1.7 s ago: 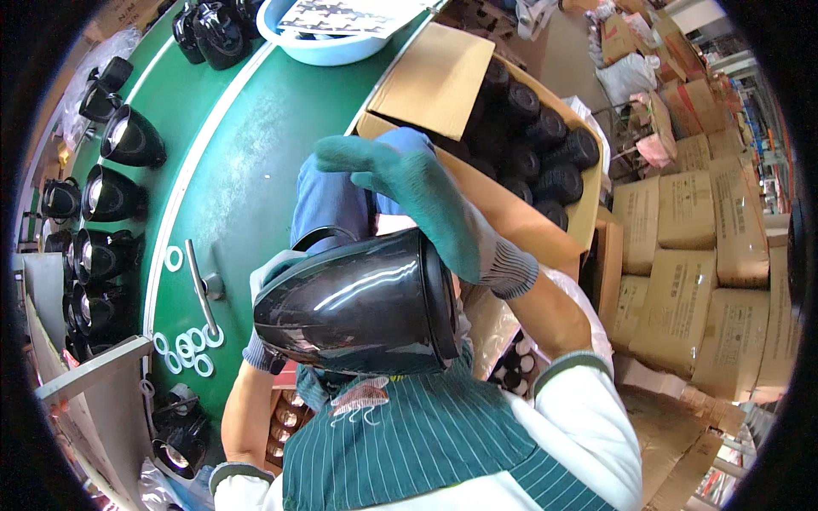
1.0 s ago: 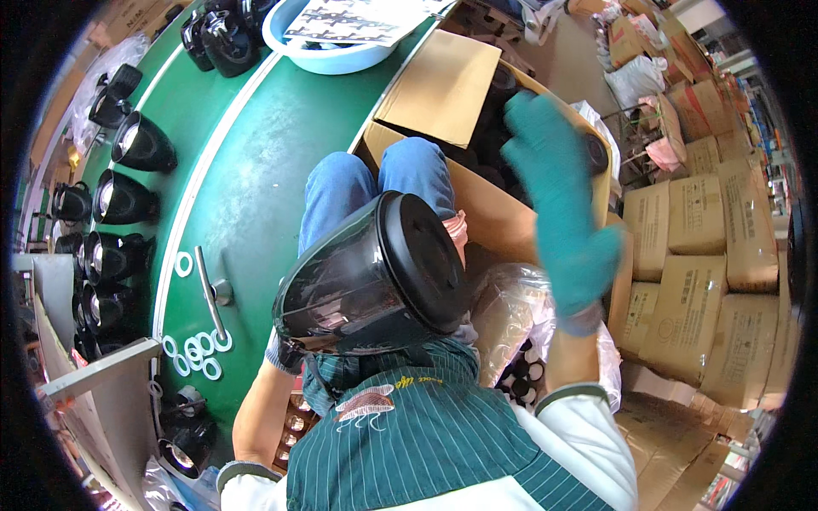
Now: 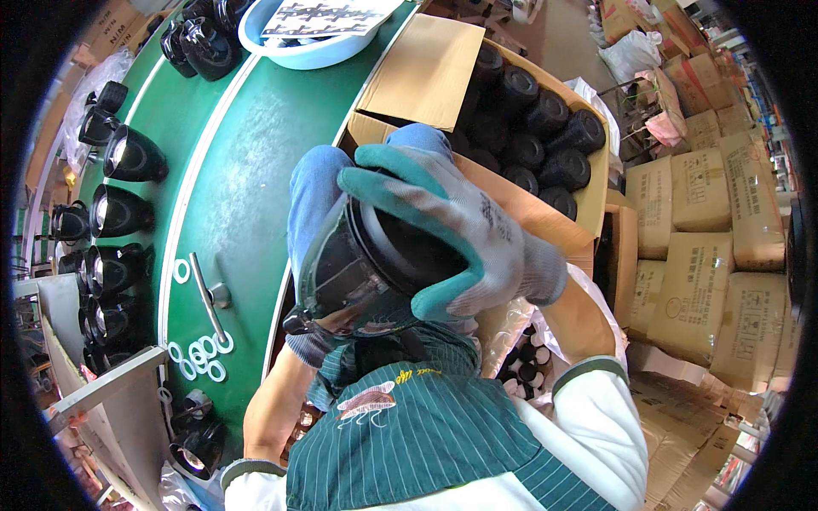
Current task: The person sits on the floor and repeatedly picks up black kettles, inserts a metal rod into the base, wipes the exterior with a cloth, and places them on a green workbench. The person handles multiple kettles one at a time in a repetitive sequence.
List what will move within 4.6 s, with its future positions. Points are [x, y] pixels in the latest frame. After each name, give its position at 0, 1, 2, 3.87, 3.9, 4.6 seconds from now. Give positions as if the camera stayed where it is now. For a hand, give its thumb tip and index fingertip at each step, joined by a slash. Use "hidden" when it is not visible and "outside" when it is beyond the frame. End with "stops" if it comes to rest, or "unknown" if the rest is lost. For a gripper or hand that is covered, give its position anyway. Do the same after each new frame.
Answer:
black kettle: [381, 262] [361, 241] [373, 260] [360, 289] stops
metal T-handle wrench: [208, 298] [203, 288] [340, 226] [334, 268] [336, 265] [323, 244]
left hand: [346, 278]/[360, 252] [222, 277]/[189, 269] [357, 257]/[328, 205] [347, 251]/[309, 257] [351, 248]/[311, 254] [356, 280]/[316, 248]
right hand: [423, 320]/[378, 173] [369, 263]/[357, 194] [341, 181]/[324, 179] [443, 225]/[385, 218] [441, 227]/[386, 219] [329, 171]/[317, 190]

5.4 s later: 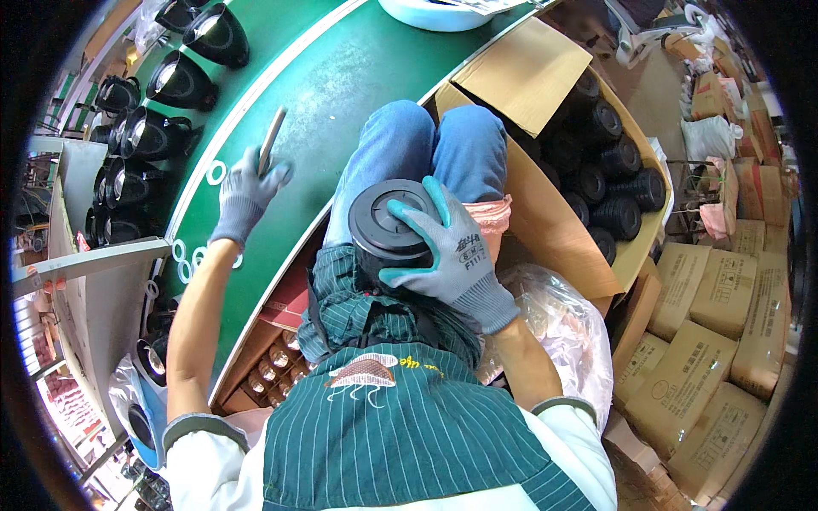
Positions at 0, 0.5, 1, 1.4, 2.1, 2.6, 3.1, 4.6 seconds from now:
black kettle: [394, 236] [456, 138] [335, 36] outside outside stops
black kettle: [217, 36] [217, 36] [217, 36] [217, 36] [292, 42] [399, 151] [345, 190] [392, 209]
metal T-handle wrench: [265, 157] [260, 169] [255, 182] [252, 191] stops
left hand: [287, 167]/[267, 161] [292, 181]/[268, 135] [331, 67]/[313, 31] outside [264, 78]/[270, 47] [317, 189]/[314, 135] [366, 193]/[363, 156] [376, 232]/[398, 207]
right hand: [394, 278]/[408, 198] [488, 148]/[477, 120] [469, 99]/[416, 100] [466, 116]/[421, 110] [351, 109]/[362, 39] [463, 232]/[499, 171] [567, 180]/[570, 166] [472, 283]/[482, 206]

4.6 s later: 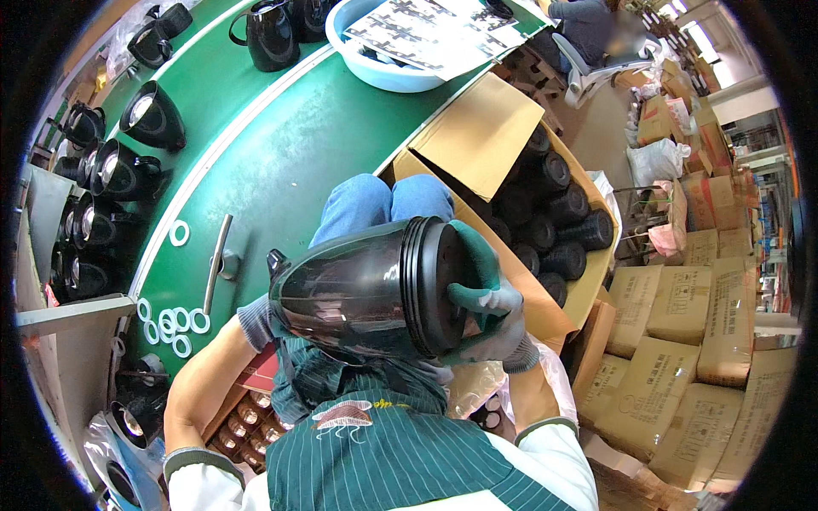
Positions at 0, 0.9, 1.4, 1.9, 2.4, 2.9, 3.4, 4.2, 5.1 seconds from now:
black kettle: [358, 289] [375, 278] [356, 276] [337, 263] [340, 260] [344, 272] [417, 260] [388, 274] [343, 199]
round black base cap: [437, 286] [464, 276] [459, 276] [433, 266] [439, 257] [452, 274] hidden hidden hidden
left hand: [341, 306]/[359, 279] [320, 258]/[325, 226] [300, 262]/[300, 240] [284, 256]/[288, 238] [289, 252]/[287, 210] [288, 258]/[285, 219] [337, 331]/[359, 211] [315, 346]/[307, 309] [273, 226]/[228, 153]
right hand: [439, 359]/[445, 297] [450, 294]/[448, 243] [422, 307]/[452, 230] [424, 272]/[418, 222] [434, 272]/[427, 230] [444, 283]/[440, 239] [428, 243]/[421, 213] [422, 242]/[405, 213] [411, 164]/[378, 145]

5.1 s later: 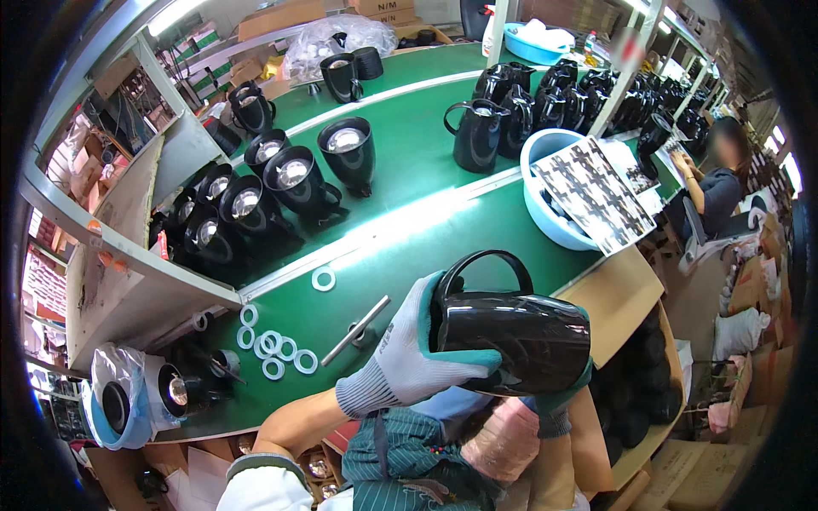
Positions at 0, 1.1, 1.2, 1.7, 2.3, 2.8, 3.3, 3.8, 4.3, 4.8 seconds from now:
black kettle: [509, 339] [438, 139] stops
black kettle: [348, 155] [363, 155] [388, 170] [518, 370] [477, 373] [438, 376] [473, 400] [461, 414] [479, 408] [463, 410]
round black base cap: hidden hidden hidden hidden hidden hidden [573, 439] [546, 456] [561, 444] [557, 456]
left hand: [490, 366]/[458, 277] [366, 176]/[366, 155] [382, 199]/[388, 175] [433, 371]/[459, 333] [420, 338]/[422, 321] [412, 369]/[413, 360] [423, 361]/[423, 361] [423, 363]/[429, 364] [434, 359]/[441, 347] [414, 354]/[429, 349]
right hand: [574, 335]/[550, 305] [556, 302]/[525, 283] [544, 309]/[530, 281] [521, 431]/[549, 397] [559, 470]/[569, 446] [596, 453]/[632, 443] [542, 489]/[600, 400] [510, 507]/[576, 417] [523, 491]/[591, 405] outside/[550, 459]

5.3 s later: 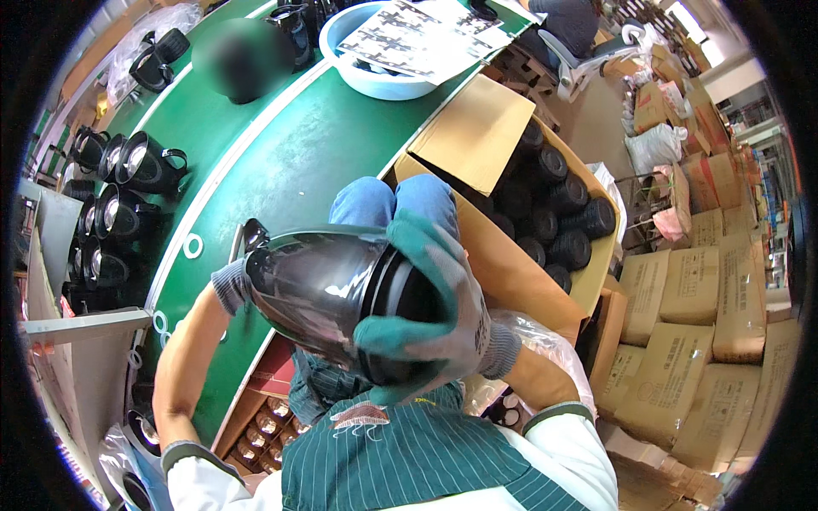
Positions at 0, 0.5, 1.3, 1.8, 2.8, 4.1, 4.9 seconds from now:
black kettle: [330, 291] [351, 253] [357, 278] [345, 265] [334, 272] [373, 304] [378, 330]
metal T-handle wrench: [236, 249] [236, 249] hidden hidden hidden [353, 236] [373, 273]
round black base cap: [403, 307] [450, 243] [442, 264] [434, 250] [424, 265] [375, 288] [380, 318]
left hand: [303, 259]/[324, 254] [285, 244]/[295, 230] [283, 262]/[297, 237] [267, 242]/[269, 214] [269, 253]/[264, 227] [346, 264]/[349, 220] [379, 293]/[354, 245]
right hand: [385, 403]/[356, 335] [456, 246]/[451, 184] [444, 255]/[419, 217] [433, 260]/[425, 213] [429, 293]/[416, 229] [450, 232]/[406, 215] [398, 228]/[372, 231]

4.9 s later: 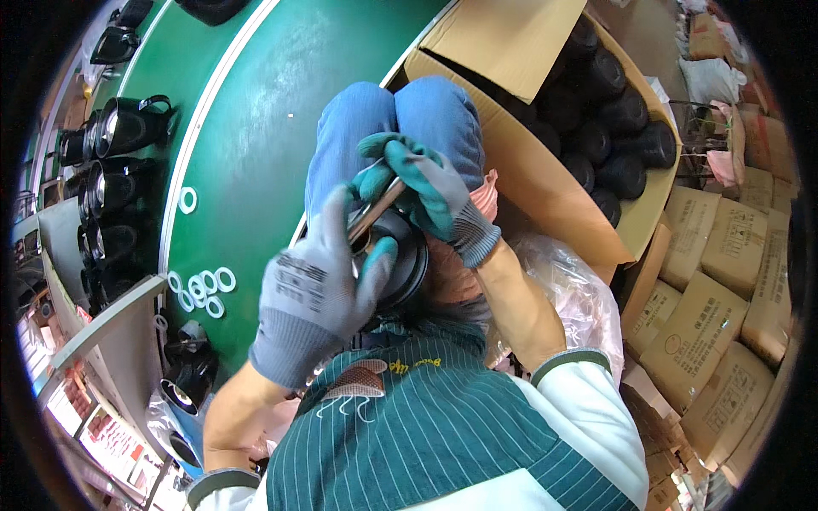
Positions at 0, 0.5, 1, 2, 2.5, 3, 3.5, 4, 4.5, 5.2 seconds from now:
black kettle: [394, 268] [394, 268] [394, 268] [378, 271] [369, 273] [374, 276] [374, 276] [374, 250] [258, 75] outside
metal T-handle wrench: [368, 220] [366, 234] [387, 232] [364, 193] [325, 238] [327, 221] [355, 234] [214, 192] [212, 196] [207, 202]
round black base cap: [394, 259] [394, 259] [394, 259] [376, 254] [367, 251] [362, 266] [362, 266] [360, 241] hidden hidden
left hand: [376, 247]/[338, 184] [374, 175]/[411, 149] [439, 171]/[432, 169] [413, 192]/[367, 167] [385, 216]/[327, 206] [374, 240]/[322, 206] [366, 270]/[369, 199] [239, 195]/[209, 187] [238, 136]/[201, 115] outside
right hand: [399, 153]/[366, 158] [450, 332]/[451, 317] [397, 368]/[417, 344] [333, 363]/[331, 336] [439, 238]/[425, 189] [353, 134]/[344, 139] [413, 199]/[419, 189] [382, 306]/[374, 217] [332, 33]/[318, 52] [313, 95]/[296, 103]

